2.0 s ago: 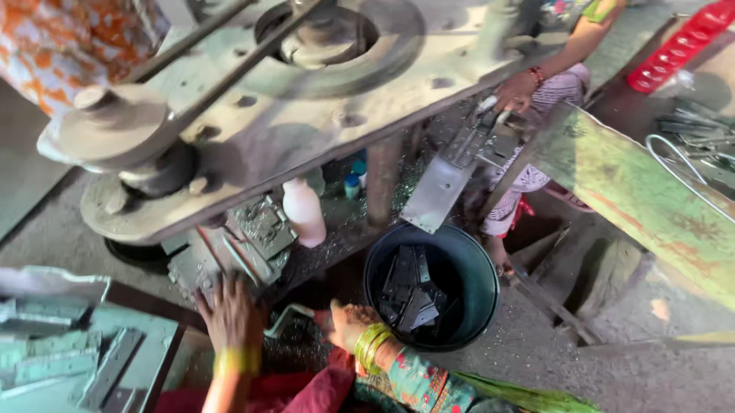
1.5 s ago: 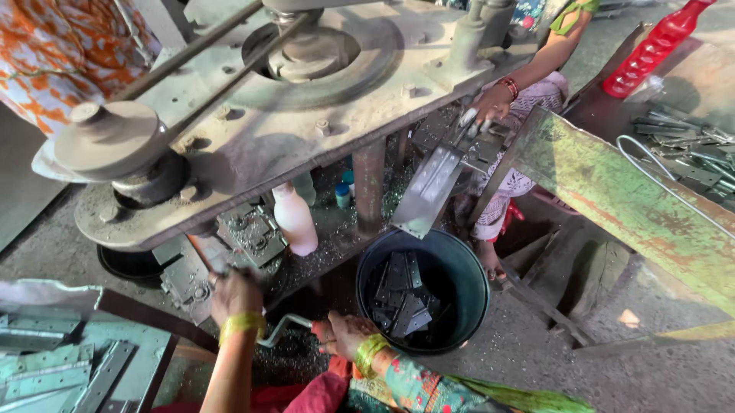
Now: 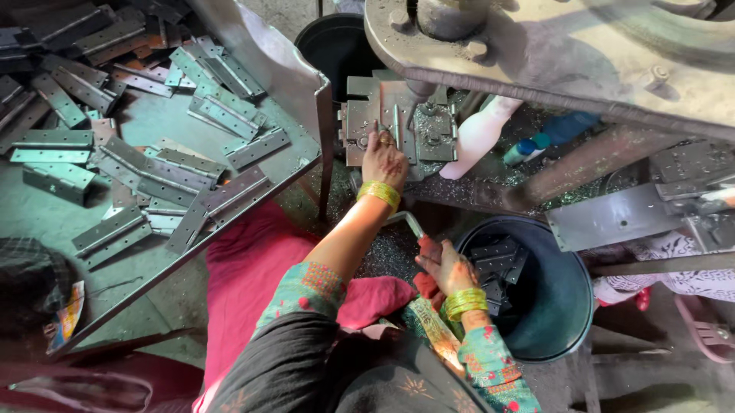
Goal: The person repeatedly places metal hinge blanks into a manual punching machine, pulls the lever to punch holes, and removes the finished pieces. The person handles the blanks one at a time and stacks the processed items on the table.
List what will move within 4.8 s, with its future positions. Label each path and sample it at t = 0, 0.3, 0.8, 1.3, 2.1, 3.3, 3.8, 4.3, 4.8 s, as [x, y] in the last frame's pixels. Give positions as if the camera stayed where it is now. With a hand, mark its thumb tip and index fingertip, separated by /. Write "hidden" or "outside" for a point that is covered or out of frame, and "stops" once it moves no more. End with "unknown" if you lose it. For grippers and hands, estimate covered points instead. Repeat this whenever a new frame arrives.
metal crank lever with red grip: [413, 226] [410, 234] [414, 229] [415, 222] [413, 237] [411, 232] [414, 199] stops
metal hinge blank: [393, 126] [394, 128] [396, 115] [394, 111] [397, 114] [393, 98] stops
metal hinge blank: [257, 149] [257, 149] [257, 149] [257, 149] [257, 149] [257, 149] [269, 141] [261, 149] [260, 116]
left hand: [396, 157]/[386, 160] [398, 151]/[392, 146] [395, 146]/[397, 135] [389, 141]/[386, 133] [394, 144]/[393, 136] [385, 128]/[389, 106] [269, 164]/[246, 131] [269, 147]/[267, 149] [247, 138]/[246, 127]
right hand: [419, 265]/[438, 257] [413, 267]/[434, 256] [416, 260]/[435, 250] [425, 257]/[438, 245] [415, 268]/[436, 262] [411, 263]/[432, 250] [427, 216]/[449, 200] [433, 221]/[453, 209] [427, 221]/[443, 214]

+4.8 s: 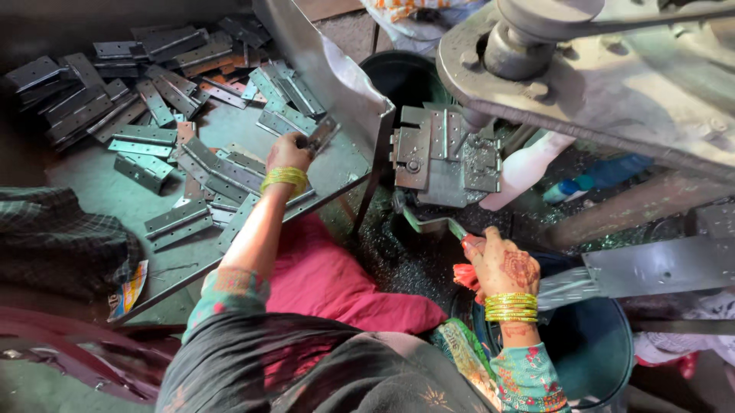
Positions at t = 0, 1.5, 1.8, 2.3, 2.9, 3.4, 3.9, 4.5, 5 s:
metal crank lever with red grip: [452, 227] [445, 261] [446, 258] [442, 262] [442, 262] [445, 248] [444, 254] stops
metal hinge blank: [320, 134] [442, 155] [441, 158] [443, 144] [440, 136] [440, 189] [438, 183] [440, 167] [440, 154]
left hand: [304, 152]/[304, 142] [438, 187]/[430, 178] [437, 190]/[430, 191] [436, 170]/[436, 166] [434, 158]/[430, 150] [452, 205]/[463, 193] [443, 196]/[442, 184] [436, 194]/[435, 179] [440, 177]/[433, 166]
right hand: [467, 248]/[483, 243] [444, 292]/[469, 281] [443, 296]/[463, 291] [441, 291]/[465, 283] [438, 294]/[462, 284] [448, 285]/[463, 279] [443, 289]/[463, 283] [441, 290]/[465, 281] [448, 288]/[465, 283]

